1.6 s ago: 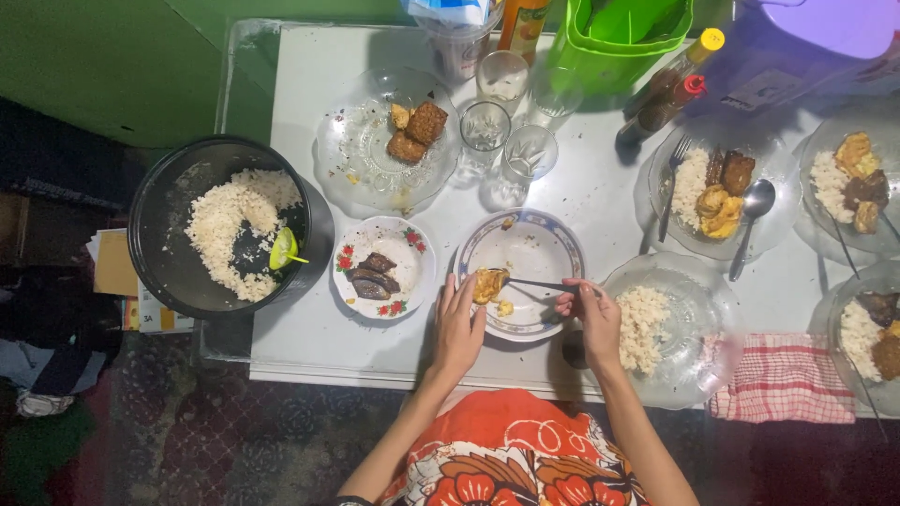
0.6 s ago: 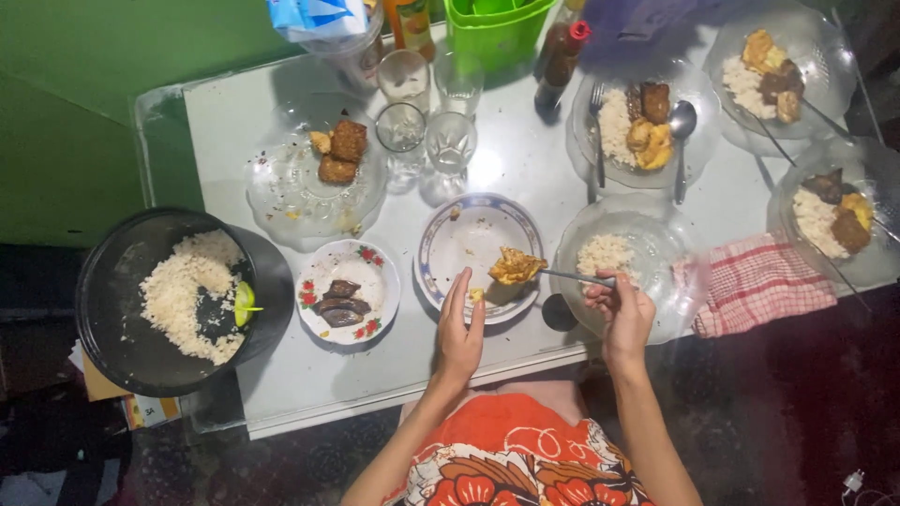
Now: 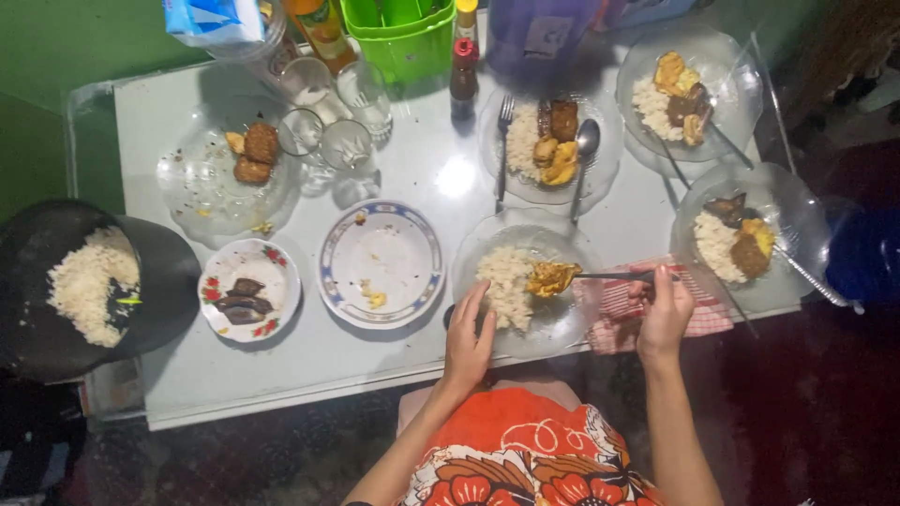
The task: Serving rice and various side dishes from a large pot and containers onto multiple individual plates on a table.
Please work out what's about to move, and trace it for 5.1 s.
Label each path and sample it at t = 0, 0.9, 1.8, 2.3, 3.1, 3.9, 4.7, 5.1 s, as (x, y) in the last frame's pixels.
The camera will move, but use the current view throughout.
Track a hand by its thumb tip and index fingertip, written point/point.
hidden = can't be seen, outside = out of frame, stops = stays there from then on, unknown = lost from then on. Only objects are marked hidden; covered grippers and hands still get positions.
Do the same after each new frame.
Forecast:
long black spoon: (612, 275) (579, 243) (483, 277) (346, 284) (277, 282) (307, 275) (486, 280) (583, 273)
short dark eggplant piece: (246, 287) (246, 287) (246, 287) (246, 287) (246, 287) (273, 278) (438, 278) (527, 262)
left hand: (491, 312)/(488, 281) (525, 323)/(520, 295) (437, 336)/(428, 310) (304, 358)/(286, 337) (254, 345)/(238, 321) (262, 334)/(245, 309) (383, 316)/(378, 289) (479, 310)/(480, 283)
right hand: (664, 267)/(638, 270) (600, 233)/(583, 240) (536, 257)/(516, 267) (391, 272)/(379, 274) (312, 278)/(306, 274) (345, 264)/(335, 265) (553, 267)/(530, 275) (653, 267)/(624, 273)

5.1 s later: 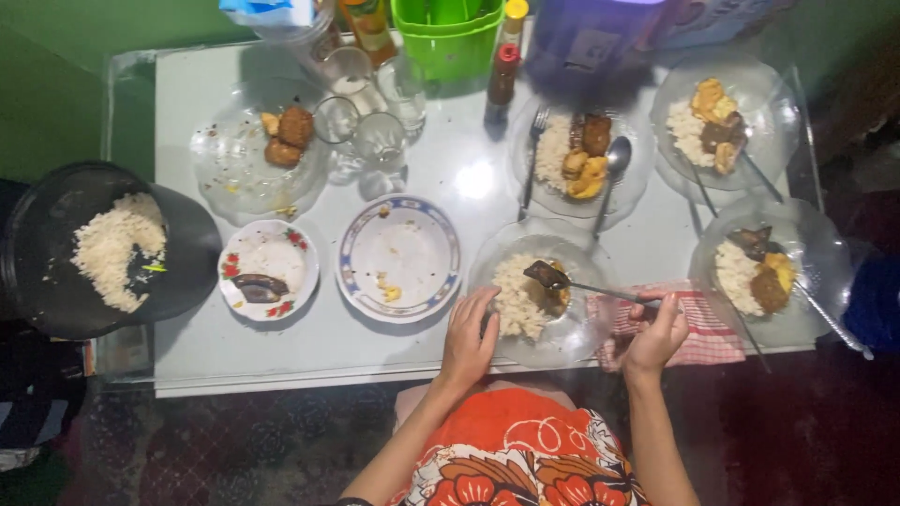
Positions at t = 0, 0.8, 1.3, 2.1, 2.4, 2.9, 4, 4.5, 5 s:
long black spoon: (602, 291) (598, 269) (565, 259) (325, 272) (295, 270) (295, 276) (309, 274) stops
left hand: (496, 316)/(499, 289) (519, 311)/(512, 281) (464, 319)/(451, 290) (269, 328)/(254, 304) (255, 324)/(243, 301) (260, 316)/(249, 292) (255, 312)/(252, 286) stops
right hand: (674, 292)/(643, 295) (641, 272)/(617, 277) (639, 251)/(612, 255) (367, 259)/(355, 263) (332, 262)/(327, 266) (330, 257)/(324, 266) (349, 256)/(335, 263) (341, 257)/(328, 266) (348, 256)/(335, 264)

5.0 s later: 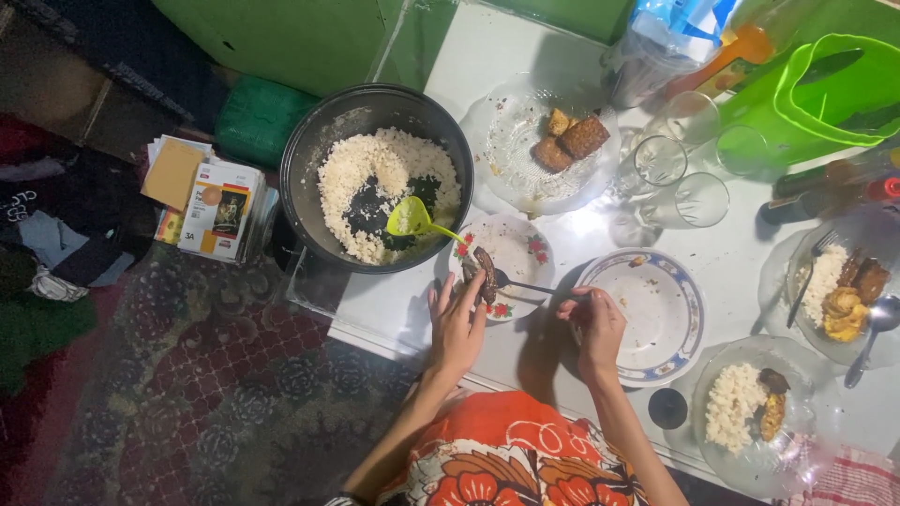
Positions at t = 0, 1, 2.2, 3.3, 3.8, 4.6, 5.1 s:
long black spoon: (536, 288) (610, 319) (815, 436) (835, 447) (801, 406) (601, 308) (595, 257)
long dark eggplant piece: (485, 274) (545, 294) (727, 394) (745, 406) (755, 410) stops
left hand: (483, 303)/(484, 271) (549, 330)/(544, 292) (742, 427)/(740, 391) (742, 434)/(745, 399) (685, 412)/(688, 379) (524, 340)/(518, 308) (515, 299)/(513, 268)
right hand: (596, 292)/(572, 291) (678, 329)/(649, 326) outside/(857, 449) outside/(859, 466) outside/(861, 431) (674, 319)/(647, 321) (660, 278)/(632, 282)

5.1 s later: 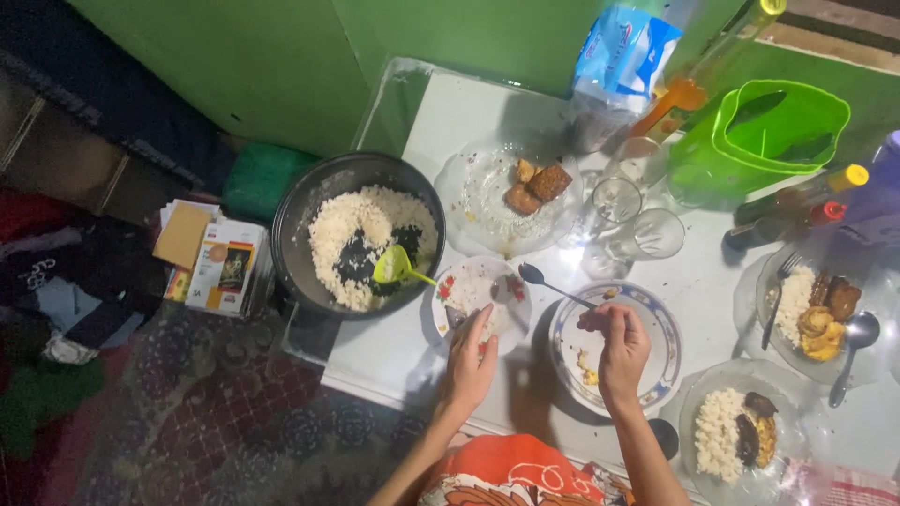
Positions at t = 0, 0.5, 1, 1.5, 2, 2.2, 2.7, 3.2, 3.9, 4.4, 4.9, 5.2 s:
long black spoon: (561, 291) (547, 239) (535, 232) (531, 230) (539, 210) (537, 206) (534, 205) (550, 242) (680, 354) (793, 423) (805, 435) (818, 445)
brown fried tempeh piece: (523, 200) (523, 200) (523, 200) (523, 200) (518, 190) (514, 186) (508, 186) (518, 215) (626, 315) (727, 374) (734, 390) (743, 397)
left hand: (493, 336)/(489, 306) (503, 271)/(502, 244) (507, 242)/(505, 212) (503, 240)/(499, 213) (500, 242)/(498, 215) (501, 243)/(499, 216) (504, 249)/(500, 222) (509, 274)/(505, 246) (612, 361)/(609, 328) (710, 430)/(706, 394) (737, 447)/(734, 411) (736, 447)/(734, 412)
right hand: (622, 307)/(598, 312) (576, 247)/(562, 256) (546, 260)/(542, 255) (553, 260)/(542, 258) (551, 240)/(545, 233) (564, 231)/(549, 232) (566, 228)/(550, 226) (592, 271)/(572, 268) (747, 393)/(723, 389) (879, 469)/(839, 457) (883, 468)/(845, 461) (880, 471)/(840, 467)

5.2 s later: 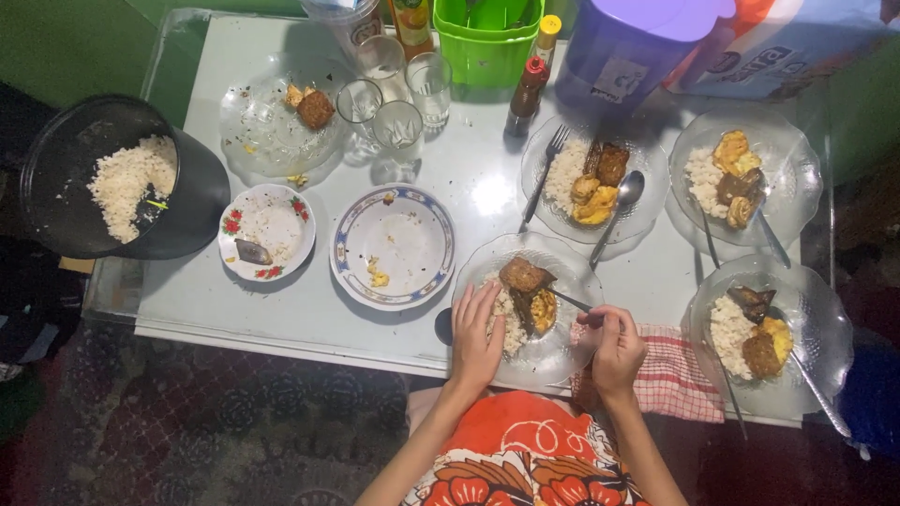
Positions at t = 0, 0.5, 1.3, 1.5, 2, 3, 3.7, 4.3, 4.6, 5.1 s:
long black spoon: (568, 299) (575, 297) (415, 246) (344, 211) (312, 110) (323, 131) (317, 142) (332, 156) (348, 181) (433, 250)
brown fried tempeh piece: (315, 110) (315, 110) (315, 110) (315, 110) (314, 108) (303, 142) (303, 139) (311, 148) (324, 169) (391, 236)
left hand: (502, 318)/(500, 286) (498, 319)/(497, 288) (386, 288)/(379, 261) (335, 271)/(327, 244) (274, 205)/(267, 179) (267, 170)/(262, 149) (278, 153)/(270, 134) (264, 159)/(261, 138) (263, 185)/(257, 160) (340, 248)/(335, 221)
right hand: (613, 310)/(589, 316) (616, 322)/(597, 330) (464, 263)/(448, 272) (381, 221)/(370, 229) (319, 140)/(312, 127) (350, 146)/(343, 145) (347, 146)/(340, 150) (369, 164)/(359, 165) (388, 192)/(376, 194) (489, 259)/(467, 264)

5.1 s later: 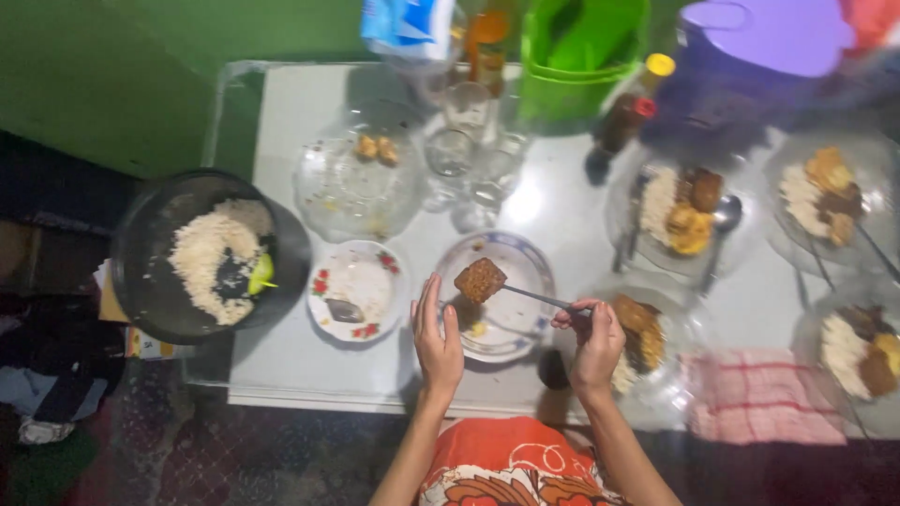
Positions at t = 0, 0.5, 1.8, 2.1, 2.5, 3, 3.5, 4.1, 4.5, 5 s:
long black spoon: (536, 297) (678, 342) (743, 335) (721, 333) (658, 325) (481, 285) (381, 165) (376, 187) (392, 191) (386, 206)
brown fried tempeh piece: (480, 280) (609, 317) (645, 303) stops
small golden fried morsel: (367, 146) (367, 146) (367, 146) (367, 146) (367, 146) (367, 146) (367, 146) (362, 178) (362, 193) (359, 201)
left hand: (449, 307)/(438, 278) (583, 350)/(573, 317) (631, 362)/(618, 329) (630, 364)/(615, 330) (591, 361)/(574, 328) (450, 338)/(431, 311) (360, 272)/(344, 246) (348, 240)/(337, 219) (345, 237)/(333, 215) (354, 206)/(335, 189)
right hand: (602, 304)/(574, 309) (763, 352)/(720, 355) (811, 354)/(766, 359) (777, 348)/(742, 357) (755, 334)/(715, 344) (516, 299)/(507, 308) (401, 197)/(389, 187) (387, 213)/(374, 200) (423, 208)/(412, 203) (422, 213)/(411, 210)

